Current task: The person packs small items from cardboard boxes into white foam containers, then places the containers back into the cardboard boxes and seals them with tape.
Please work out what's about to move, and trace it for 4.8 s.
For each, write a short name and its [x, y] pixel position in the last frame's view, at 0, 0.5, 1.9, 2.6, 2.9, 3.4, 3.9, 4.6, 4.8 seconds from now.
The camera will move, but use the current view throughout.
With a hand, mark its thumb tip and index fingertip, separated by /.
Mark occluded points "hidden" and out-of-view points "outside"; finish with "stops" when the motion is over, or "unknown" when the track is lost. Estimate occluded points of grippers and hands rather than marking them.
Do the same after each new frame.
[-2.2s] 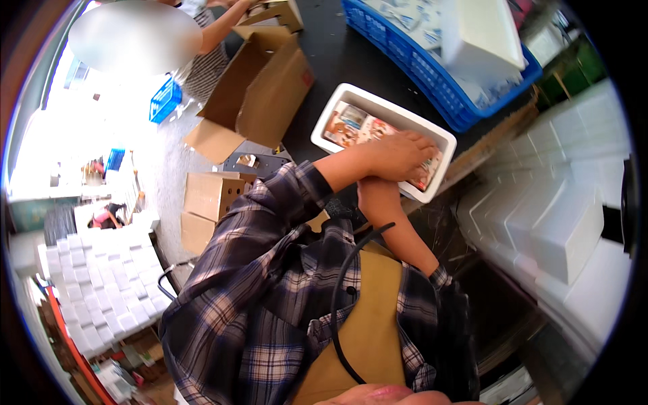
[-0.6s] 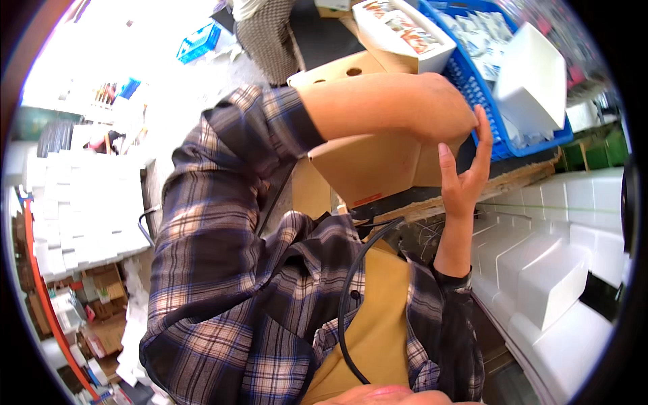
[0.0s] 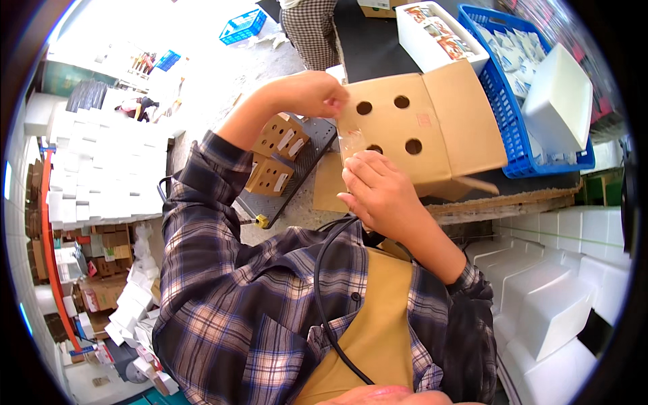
empty cardboard box with holes: [415, 132] [413, 133] [360, 119] [349, 130] [316, 179] [322, 217] [239, 261] [224, 399] [278, 404]
strip of packing tape: [350, 140] [356, 144] [241, 145] hidden hidden hidden hidden hidden hidden
left hand: [332, 118]/[329, 113] [361, 133]/[353, 128] [181, 145]/[188, 119] [128, 222]/[135, 188] [290, 156]/[294, 157] [317, 238]/[311, 237] [248, 279]/[229, 263] [262, 398]/[259, 392] [288, 390]/[288, 386]
right hand: [348, 197]/[351, 178] [353, 194]/[359, 183] [477, 109]/[471, 118] [429, 65]/[428, 75] [351, 205]/[360, 200] [329, 250]/[344, 247] [197, 204]/[213, 190] [202, 181]/[185, 179] [309, 145]/[295, 134]

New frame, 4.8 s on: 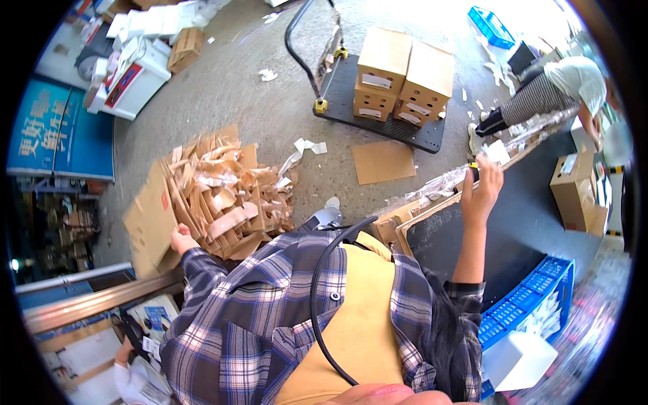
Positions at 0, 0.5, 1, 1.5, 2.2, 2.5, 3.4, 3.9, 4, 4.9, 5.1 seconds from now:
empty cardboard box with holes: [152, 221] [158, 206] [158, 206] hidden hidden hidden hidden hidden hidden hidden hidden
cardboard box of yogurt cups: [383, 61] [383, 61] [387, 54] [439, 70] [477, 272] [503, 282] [493, 274] [497, 276] [511, 270] [500, 266] [496, 266]
left hand: [173, 222]/[176, 219] [367, 92]/[364, 90] [376, 63]/[378, 70] [442, 64]/[437, 68] [515, 205]/[508, 218] [531, 245]/[540, 245] [524, 269]/[549, 270] [516, 296]/[515, 288] [489, 297]/[488, 289] [514, 152]/[517, 151] [509, 257]/[513, 260]
right hand: [470, 171]/[477, 156] [435, 228]/[461, 222] [428, 234]/[458, 228] [459, 200]/[461, 196] [468, 329]/[476, 326] [501, 309]/[522, 315] [498, 325]/[498, 325] [470, 326]/[474, 312] [486, 332]/[494, 326] [478, 271]/[472, 266] [463, 254]/[466, 251]

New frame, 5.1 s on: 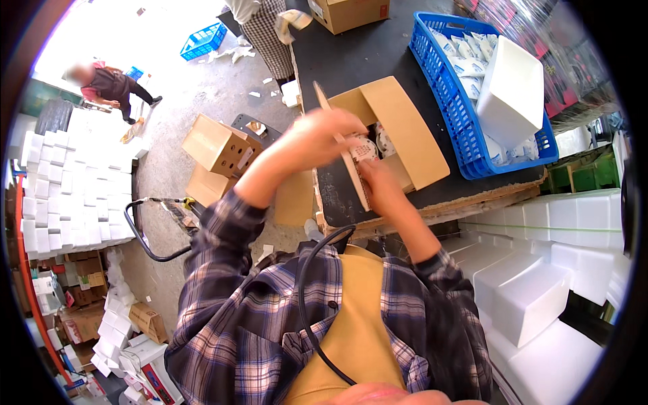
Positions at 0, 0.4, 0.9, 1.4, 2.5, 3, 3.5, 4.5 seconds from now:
cardboard box of yogurt cups: [377, 145] [380, 142] [383, 142] [381, 142] [381, 144] [373, 156] [383, 148] [457, 177]
blue basket of ice packs: [481, 93] [481, 93] [481, 96] [481, 94] [474, 66] stops
left hand: [354, 139]/[362, 131] [350, 138]/[358, 136] [340, 112]/[352, 104] [326, 116]/[345, 102] [304, 123]/[305, 115] [318, 164]/[317, 120] [339, 173]/[333, 129] [449, 103]/[445, 97]
right hand: [359, 180]/[358, 175] [384, 175]/[395, 180] [521, 164]/[524, 173] [505, 160]/[523, 158] [430, 178]/[442, 179] [396, 221]/[437, 184] [398, 210]/[436, 181] [462, 201]/[483, 180]

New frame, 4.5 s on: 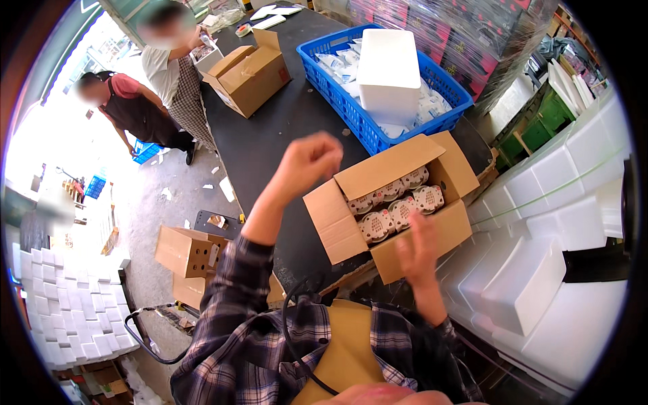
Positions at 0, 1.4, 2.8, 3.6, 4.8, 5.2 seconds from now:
white foam container: [389, 74] [389, 74] [389, 74] [389, 74] [286, 192] [286, 195]
printed yogurt cup pack: hidden [398, 227] hidden [284, 203] stops
printed yogurt cup pack: hidden hidden [388, 231] [356, 212] [302, 175] [301, 177]
left hand: [344, 163]/[341, 157] [391, 221]/[396, 201] [289, 211]/[300, 195] [274, 219]/[276, 183] [309, 184]/[298, 165] [305, 169]/[297, 153]
right hand: [400, 242]/[413, 213] [415, 218]/[407, 210] [406, 236]/[397, 215] [383, 229]/[356, 192] [268, 231]/[262, 217] [296, 248]/[299, 240]

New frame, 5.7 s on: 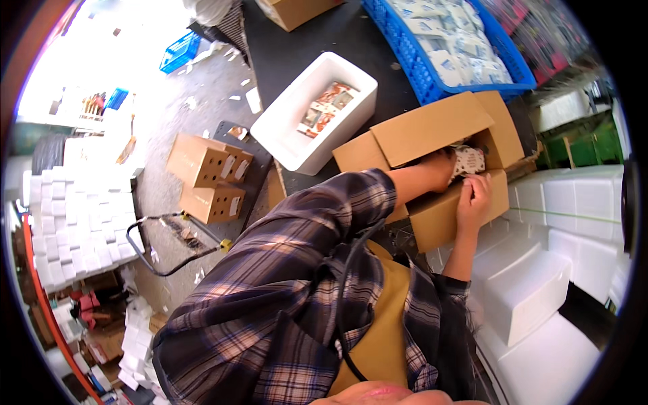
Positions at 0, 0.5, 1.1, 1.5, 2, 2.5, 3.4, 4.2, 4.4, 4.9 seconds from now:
printed yogurt cup pack: [451, 164] [378, 130] [307, 144] [296, 163] [308, 135] [314, 140] [307, 129] stops
printed yogurt cup pack: hidden hidden hidden hidden hidden hidden [464, 161] [459, 143] [343, 83] [327, 90]
printed yogurt cup pack: hidden hidden hidden hidden hidden hidden hidden [456, 174] [452, 149] [463, 163]
left hand: [443, 187]/[448, 152] [367, 148]/[374, 80] [270, 137]/[307, 109] [279, 157]/[313, 152] [284, 145]/[312, 111] [298, 154]/[325, 127] [422, 193]/[422, 188] [442, 158]/[450, 119] [311, 75]/[311, 56] [317, 72]/[316, 63]
right hand: [468, 180]/[467, 179] [409, 127]/[401, 108] [312, 105]/[307, 98] [285, 105]/[281, 108] [315, 111]/[322, 108] [324, 113]/[330, 101] [475, 152]/[472, 151] [454, 181]/[460, 151] [450, 159]/[458, 139] [521, 320]/[535, 333]

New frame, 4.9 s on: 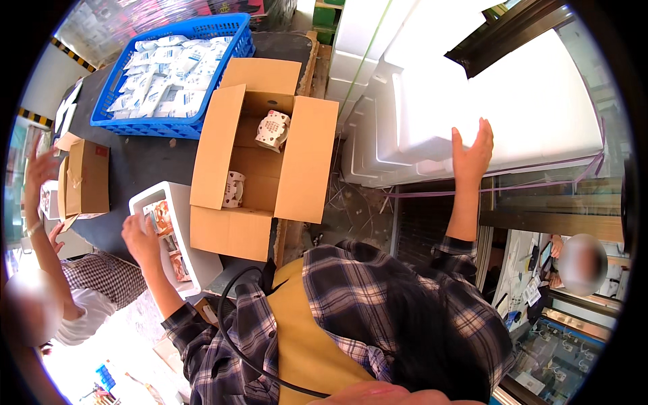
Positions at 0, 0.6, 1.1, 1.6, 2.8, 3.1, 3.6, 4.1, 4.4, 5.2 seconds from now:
white foam lid: hidden hidden hidden hidden outside outside [77, 66] [34, 123] stops
left hand: [141, 218]/[135, 213] [372, 147]/[388, 104] [311, 145]/[310, 109] [274, 144]/[270, 113] [254, 146]/[241, 124] [255, 145]/[244, 124] [253, 148]/[244, 126] [253, 151]/[245, 130] [256, 150]/[247, 128] [262, 146]/[248, 128]
right hand: [456, 129]/[479, 117] [480, 66]/[504, 64] outside outside outside outside [100, 64]/[93, 55] outside outside outside

